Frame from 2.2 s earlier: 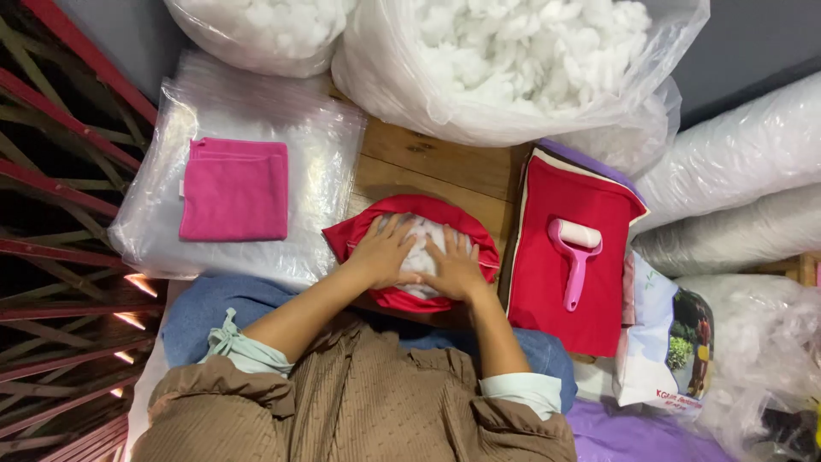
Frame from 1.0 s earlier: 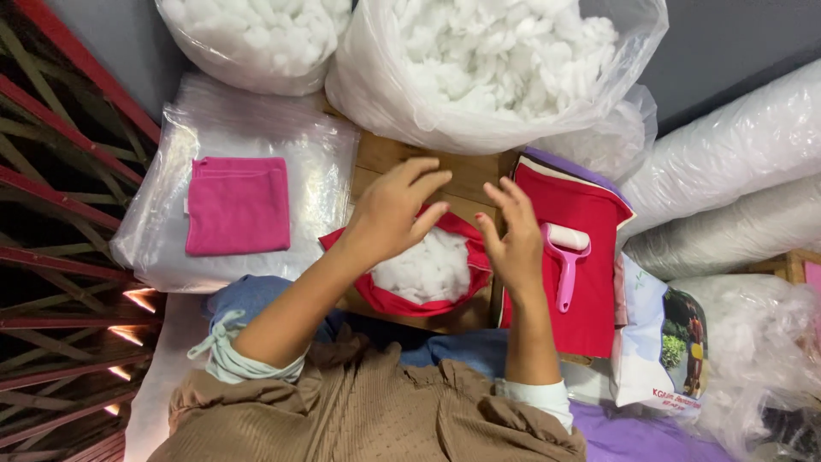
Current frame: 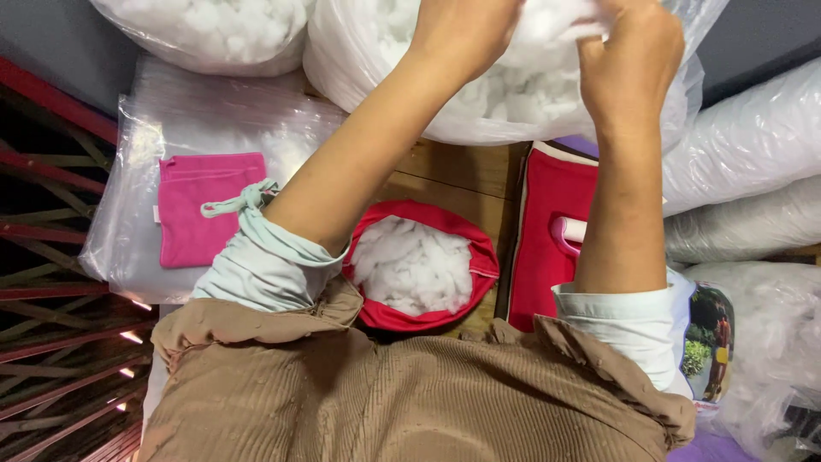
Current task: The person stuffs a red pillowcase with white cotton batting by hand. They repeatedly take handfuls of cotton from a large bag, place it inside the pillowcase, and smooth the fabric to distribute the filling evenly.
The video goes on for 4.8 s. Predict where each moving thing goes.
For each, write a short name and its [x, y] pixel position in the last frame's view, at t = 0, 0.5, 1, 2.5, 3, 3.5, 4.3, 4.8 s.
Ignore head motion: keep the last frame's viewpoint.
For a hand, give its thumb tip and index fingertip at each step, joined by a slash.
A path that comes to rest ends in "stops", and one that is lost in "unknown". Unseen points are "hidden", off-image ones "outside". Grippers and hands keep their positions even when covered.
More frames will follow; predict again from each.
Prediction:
red pillowcase: [416, 264] [416, 264] [416, 264] [394, 284] stops
handful of white cotton: [549, 28] [560, 25] [515, 86] [412, 273] [407, 275] [417, 270] stops
left hand: [496, 37]/[499, 21] outside [484, 93]/[499, 63] [391, 269]/[396, 250] [388, 258]/[388, 244] [399, 253]/[400, 248] [391, 266]/[390, 256] [404, 266]/[405, 257]
right hand: [599, 38]/[591, 12] outside [507, 100]/[504, 48] [441, 273]/[434, 250] [428, 282]/[426, 262] [441, 279]/[432, 257] [465, 284]/[460, 271] [445, 288]/[434, 256]

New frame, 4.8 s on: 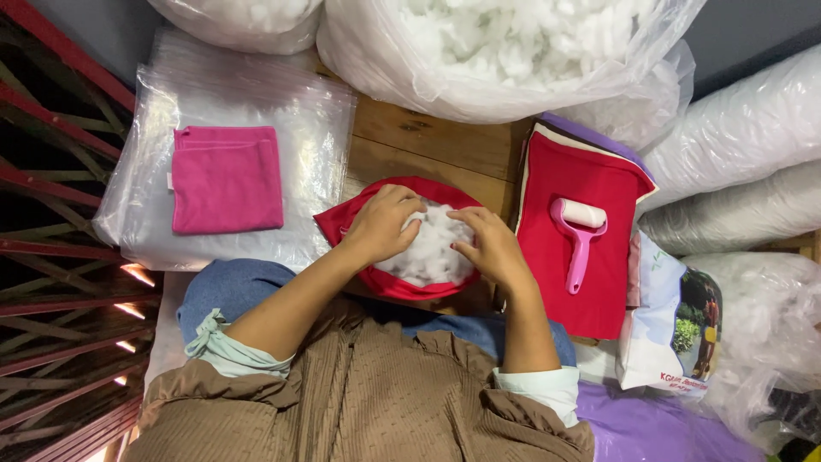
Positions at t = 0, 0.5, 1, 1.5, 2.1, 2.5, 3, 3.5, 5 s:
red pillowcase: [408, 237] [408, 237] [411, 240] [417, 233] [447, 199] [450, 197] [459, 200] [429, 212] [413, 228]
left hand: [418, 224]/[419, 214] [412, 230]/[414, 220] [421, 235]/[408, 224] [389, 197]/[382, 191] [372, 156]/[369, 172] [359, 170]/[361, 163] [360, 167]/[376, 163] [330, 246]/[351, 236] [418, 216]/[418, 207]
right hand: [457, 248]/[448, 216] [465, 240]/[460, 229] [456, 239]/[456, 219] [492, 222]/[492, 193] [541, 194]/[536, 198] [537, 211]/[556, 176] [561, 206]/[555, 187] [528, 254]/[517, 245] [438, 209]/[439, 192]

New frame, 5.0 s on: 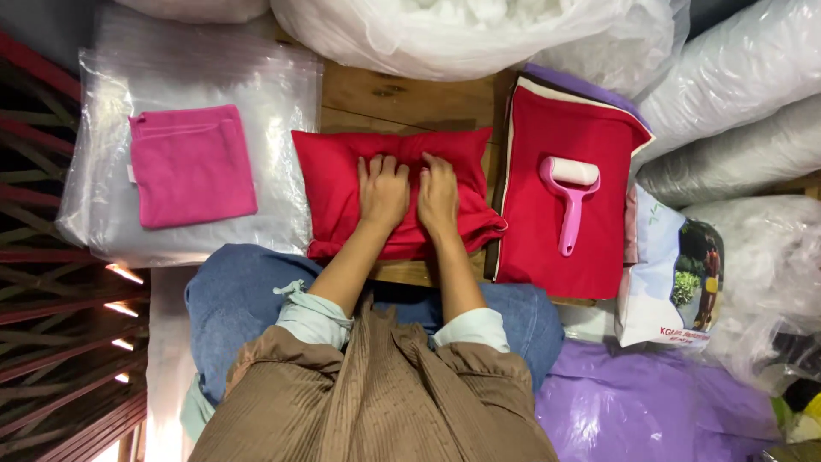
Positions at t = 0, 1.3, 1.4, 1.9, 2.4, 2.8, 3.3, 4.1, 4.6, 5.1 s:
red pillowcase: [398, 193] [393, 194] [394, 192] [397, 185] [404, 181] [399, 177] [406, 172] [416, 195] stops
left hand: [404, 180]/[403, 170] [435, 151]/[432, 143] [434, 154]/[437, 143] [432, 160]/[430, 153] [408, 183]/[373, 149] [372, 164]/[345, 132] [400, 203]/[392, 187] [394, 183]/[395, 158] [384, 166]/[390, 172] [383, 168]/[388, 170]
right hand: [424, 170]/[423, 152] [455, 148]/[467, 129] [450, 143]/[448, 124] [451, 138]/[477, 123] [421, 182]/[430, 155] [437, 177]/[447, 157] [419, 167]/[425, 146] [425, 167]/[420, 119] [406, 153]/[399, 152] [412, 159]/[398, 139]

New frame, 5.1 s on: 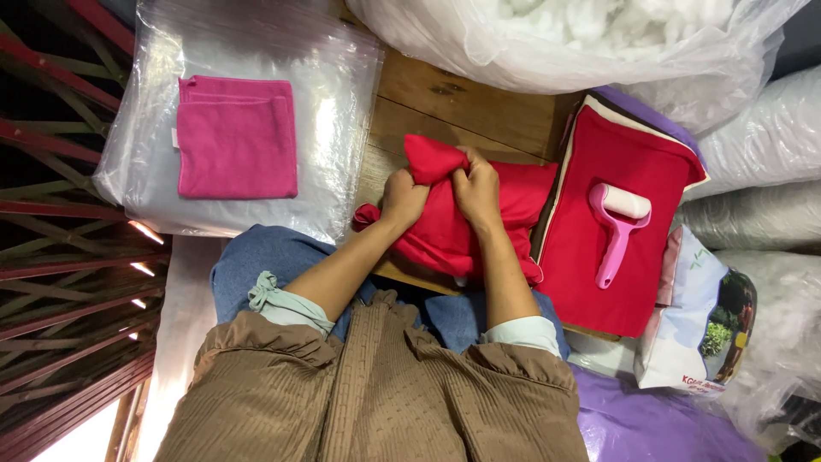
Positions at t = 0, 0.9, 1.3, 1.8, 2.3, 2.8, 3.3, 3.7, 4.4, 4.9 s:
red pillowcase: [452, 214] [449, 213] [449, 217] [441, 193] [446, 189] [455, 187] [455, 169] [462, 162] [552, 218] [475, 177]
left hand: [426, 176]/[429, 179] [440, 168]/[435, 163] [444, 177]/[440, 168] [393, 139]/[344, 112] [447, 187]/[453, 153] [444, 168]/[445, 142] [427, 169]/[432, 141] [378, 188]/[373, 175] [405, 119]/[424, 105] [372, 175]/[394, 154]
right hand: [459, 174]/[448, 151] [457, 176]/[455, 153] [457, 172]/[461, 159] [462, 171]/[477, 147] [455, 171]/[472, 140] [460, 169]/[461, 139] [478, 183]/[469, 149] [522, 222]/[523, 206] [632, 177]/[630, 158] [558, 198]/[579, 197]

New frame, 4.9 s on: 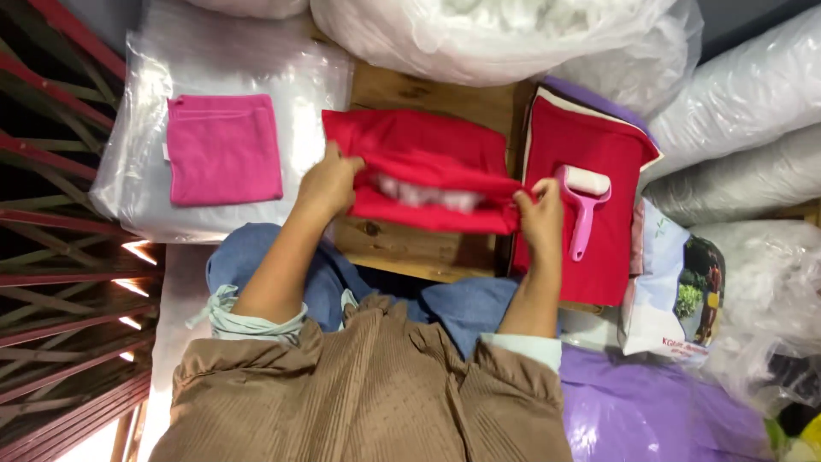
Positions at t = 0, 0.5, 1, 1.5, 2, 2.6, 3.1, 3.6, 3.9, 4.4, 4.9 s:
red pillowcase: [421, 173] [410, 185] [415, 208] [414, 180] [432, 177] [432, 177] [432, 177] [432, 177] [408, 197] stops
handful of white cotton: hidden hidden hidden hidden hidden outside [501, 138] [416, 213] [409, 211] [440, 225] [412, 226]
left hand: [342, 192]/[361, 171] [381, 216]/[379, 211] [381, 187]/[386, 185] [402, 179]/[404, 171] [458, 165]/[463, 137] outside [470, 159]/[484, 147] [406, 240]/[401, 233] [407, 204]/[420, 159] [416, 255]/[419, 220] [391, 217]/[395, 189]
right hand: [515, 196]/[533, 192] [464, 229]/[464, 212] [483, 197]/[487, 186] [477, 184]/[470, 169] [456, 178]/[461, 148] outside [501, 167]/[502, 148] [434, 245]/[438, 225] [420, 237]/[416, 210] [476, 229]/[463, 208] [420, 242]/[428, 218]

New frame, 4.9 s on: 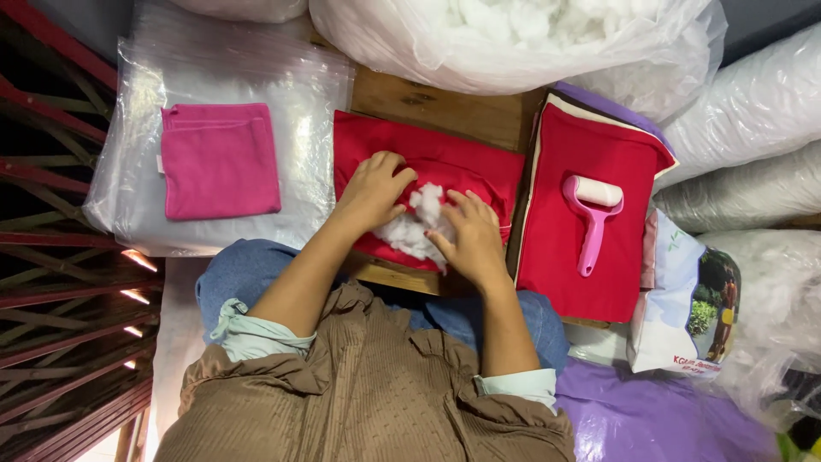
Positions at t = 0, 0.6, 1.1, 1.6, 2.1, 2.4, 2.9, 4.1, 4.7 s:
red pillowcase: [427, 190] [430, 178] [425, 177] [424, 177] [426, 177] [423, 175] [428, 178] [431, 164] [468, 177]
handful of white cotton: [423, 221] [432, 205] [434, 208] [442, 207] [449, 204] hidden hidden hidden hidden
left hand: [401, 210]/[407, 181] [391, 143]/[391, 143] [424, 239]/[431, 206] [419, 214]/[419, 203] [442, 215]/[434, 213] [404, 175]/[405, 153] [407, 154]/[412, 153] [429, 206]/[435, 177] outside
right hand: [430, 237]/[439, 212] [498, 179]/[501, 172] [441, 219]/[439, 200] [464, 219]/[463, 204] [480, 204]/[478, 205] [490, 206]/[484, 192] [493, 173]/[485, 171] [439, 196]/[449, 162] outside

